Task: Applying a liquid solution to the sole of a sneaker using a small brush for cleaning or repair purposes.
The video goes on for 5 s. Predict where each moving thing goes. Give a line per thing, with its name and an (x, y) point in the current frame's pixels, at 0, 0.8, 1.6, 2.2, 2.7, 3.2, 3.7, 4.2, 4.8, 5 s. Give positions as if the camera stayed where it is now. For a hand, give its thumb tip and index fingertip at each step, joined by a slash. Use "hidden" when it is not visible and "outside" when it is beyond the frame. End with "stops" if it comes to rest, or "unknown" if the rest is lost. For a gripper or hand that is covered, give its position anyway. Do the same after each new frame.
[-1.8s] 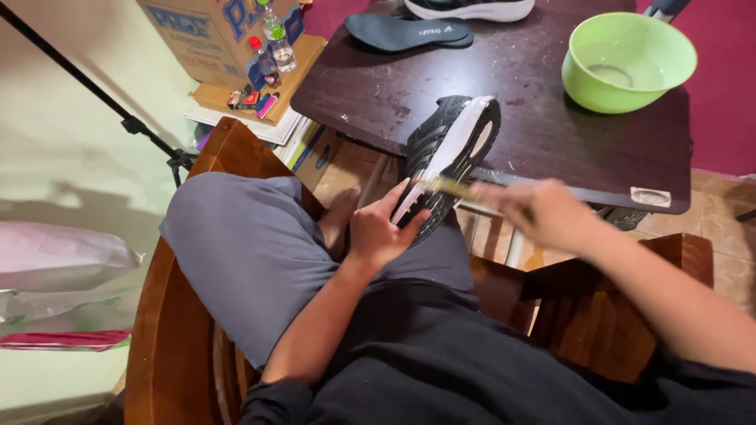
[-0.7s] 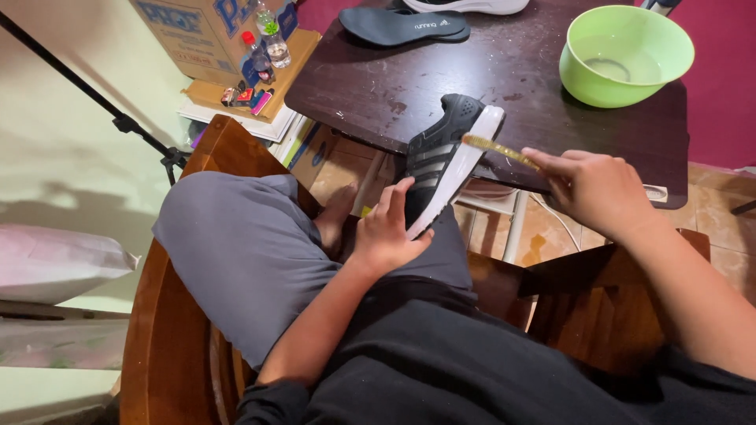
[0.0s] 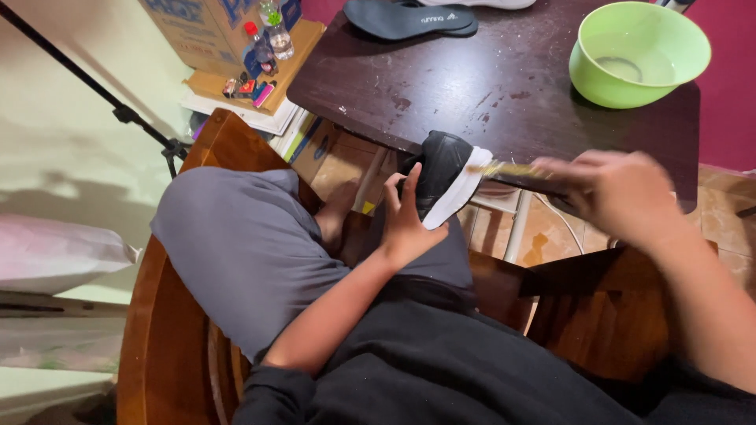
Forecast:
black sneaker with white sole: (446, 177) (436, 186) (435, 195) (434, 195) (432, 193) (428, 193) (424, 189) (421, 192) (428, 205) (428, 210)
yellow toothbrush: (522, 171) (495, 170) (491, 190) (502, 180) (480, 203) (471, 209) (478, 207) (490, 183) (471, 212) (475, 208)
left hand: (442, 221)/(420, 166) (455, 222)/(400, 177) (441, 232)/(398, 182) (439, 231)/(398, 182) (438, 230)/(397, 182) (435, 230)/(394, 181) (433, 227)/(389, 178) (440, 230)/(382, 184) (442, 240)/(406, 178) (446, 243)/(406, 185)
right hand: (562, 185)/(537, 166) (536, 193)/(514, 169) (527, 190)/(513, 181) (529, 185)/(518, 175) (525, 196)/(507, 186) (511, 196)/(500, 187) (515, 197)/(503, 186) (519, 181)/(508, 175) (512, 199)/(497, 193) (510, 201)/(496, 199)

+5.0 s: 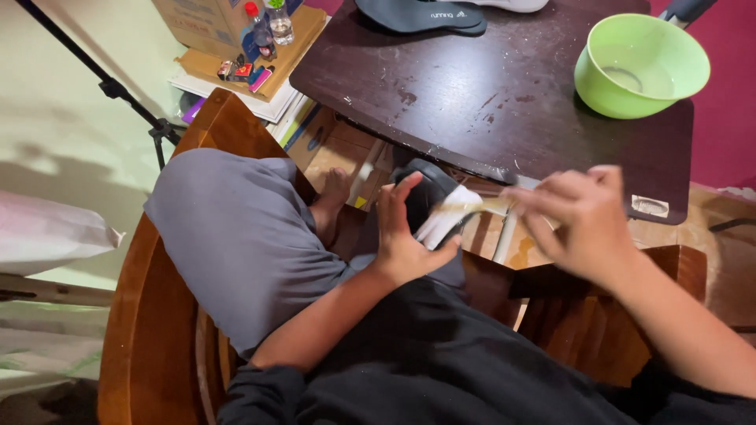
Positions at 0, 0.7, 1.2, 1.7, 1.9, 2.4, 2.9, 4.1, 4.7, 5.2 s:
black sneaker with white sole: (438, 204) (430, 207) (419, 201) (421, 202) (421, 202) (419, 201) (420, 201) (416, 202) (380, 161) (441, 121)
yellow toothbrush: (487, 205) (499, 190) (496, 180) (488, 190) (484, 192) (490, 184) (491, 179) (480, 191) (544, 159) (497, 190)
left hand: (454, 239)/(418, 178) (449, 239)/(421, 187) (440, 224)/(403, 182) (441, 227)/(408, 183) (442, 226)/(406, 182) (440, 225)/(405, 182) (438, 224)/(404, 183) (425, 239)/(409, 180) (400, 221)/(355, 146) (444, 187)/(417, 148)
right hand: (523, 200)/(508, 197) (529, 203)/(516, 193) (521, 194)/(509, 182) (515, 201)/(500, 191) (510, 199)/(503, 193) (517, 197)/(507, 185) (515, 196)/(506, 183) (506, 197)/(495, 190) (566, 171)/(557, 161) (535, 196)/(522, 178)

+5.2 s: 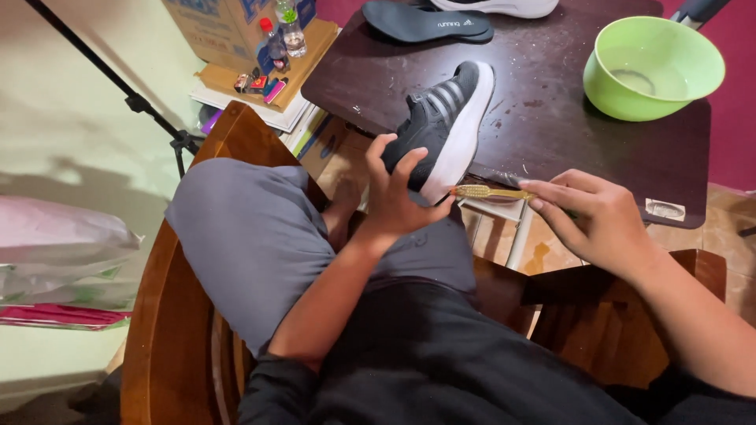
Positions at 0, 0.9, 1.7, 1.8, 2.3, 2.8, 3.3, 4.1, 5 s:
black sneaker with white sole: (444, 128) (452, 118) (449, 135) (446, 135) (437, 143) stops
yellow toothbrush: (501, 194) (492, 202) (480, 202) (477, 203) (467, 213) (470, 205) (484, 192) (481, 200) (466, 213)
left hand: (449, 192)/(420, 154) (447, 192)/(431, 146) (445, 211)/(425, 158) (443, 211)/(421, 163) (434, 208)/(412, 170) (435, 213)/(414, 162) stops
right hand: (538, 199)/(525, 182) (529, 217)/(523, 203) (532, 227)/(507, 208) (521, 233)/(497, 215) (525, 232)/(499, 217) (529, 226)/(503, 212) (524, 228)/(502, 211) (526, 230)/(506, 210) (516, 233)/(497, 219)

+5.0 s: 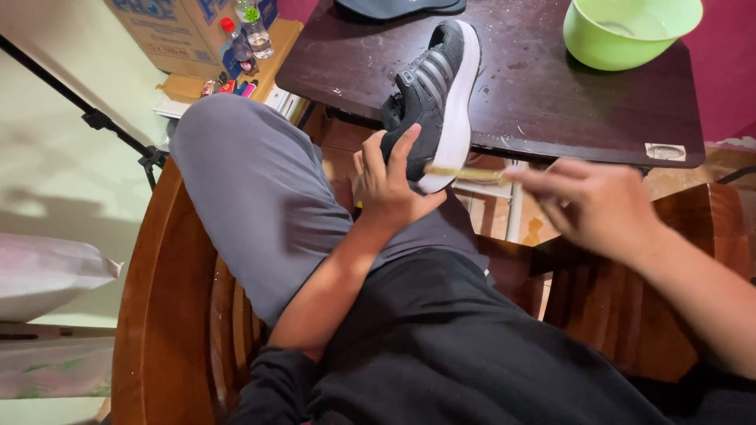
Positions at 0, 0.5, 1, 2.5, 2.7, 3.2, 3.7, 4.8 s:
yellow toothbrush: (478, 175) (486, 188) (482, 195) (492, 157) (503, 149) (504, 144) (485, 154) outside
left hand: (441, 185)/(414, 129) (446, 183)/(441, 139) (469, 185)/(450, 141) (433, 193)/(414, 147) (432, 192)/(413, 145) (432, 187)/(406, 138) (435, 184)/(395, 133) (434, 182)/(397, 134)
right hand: (535, 187)/(513, 175) (558, 184)/(531, 173) (535, 186)/(515, 167) (534, 186)/(513, 165) (543, 178)/(527, 154) (544, 177)/(526, 150) (528, 182)/(512, 156) outside

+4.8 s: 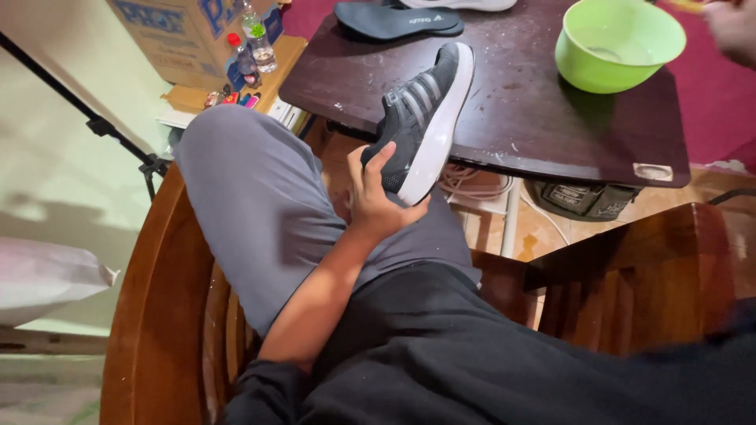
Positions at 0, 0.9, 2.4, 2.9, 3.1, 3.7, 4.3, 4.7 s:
black sneaker with white sole: (423, 119) (422, 128) (430, 128) (431, 129) (436, 131) (436, 131) (431, 129) (424, 129)
yellow toothbrush: (690, 6) hidden (497, 167) (502, 150) (489, 179) (501, 144) (494, 170) (503, 136)
left hand: (425, 196)/(390, 150) (423, 201)/(388, 153) (428, 203)/(397, 163) (426, 205)/(398, 167) (422, 206)/(404, 171) (421, 206)/(404, 169) (422, 204)/(397, 163) (419, 201)/(378, 152)

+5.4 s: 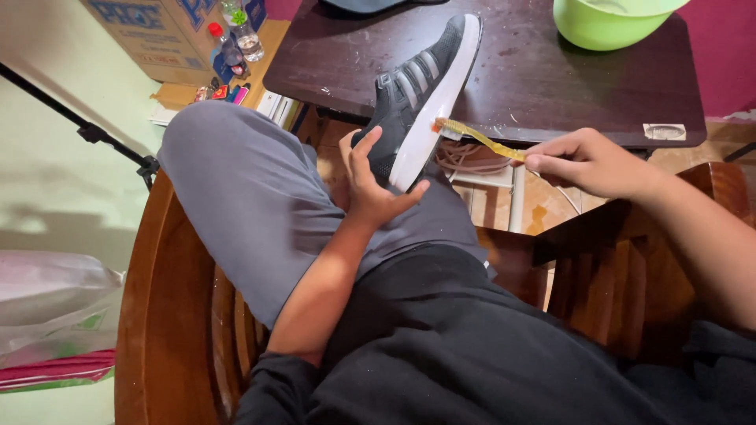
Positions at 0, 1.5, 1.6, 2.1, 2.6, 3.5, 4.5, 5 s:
yellow toothbrush: (486, 142) (498, 133) (479, 168) (505, 132) (497, 138) (482, 152) (491, 139) (487, 138)
left hand: (426, 182)/(376, 132) (432, 188)/(391, 140) (431, 189)/(391, 141) (433, 189)/(392, 139) (427, 183)/(381, 134) stops
right hand: (535, 159)/(521, 169) (542, 156)/(538, 152) (539, 169)/(528, 172) (540, 162)/(529, 161) (540, 157)/(524, 156) stops

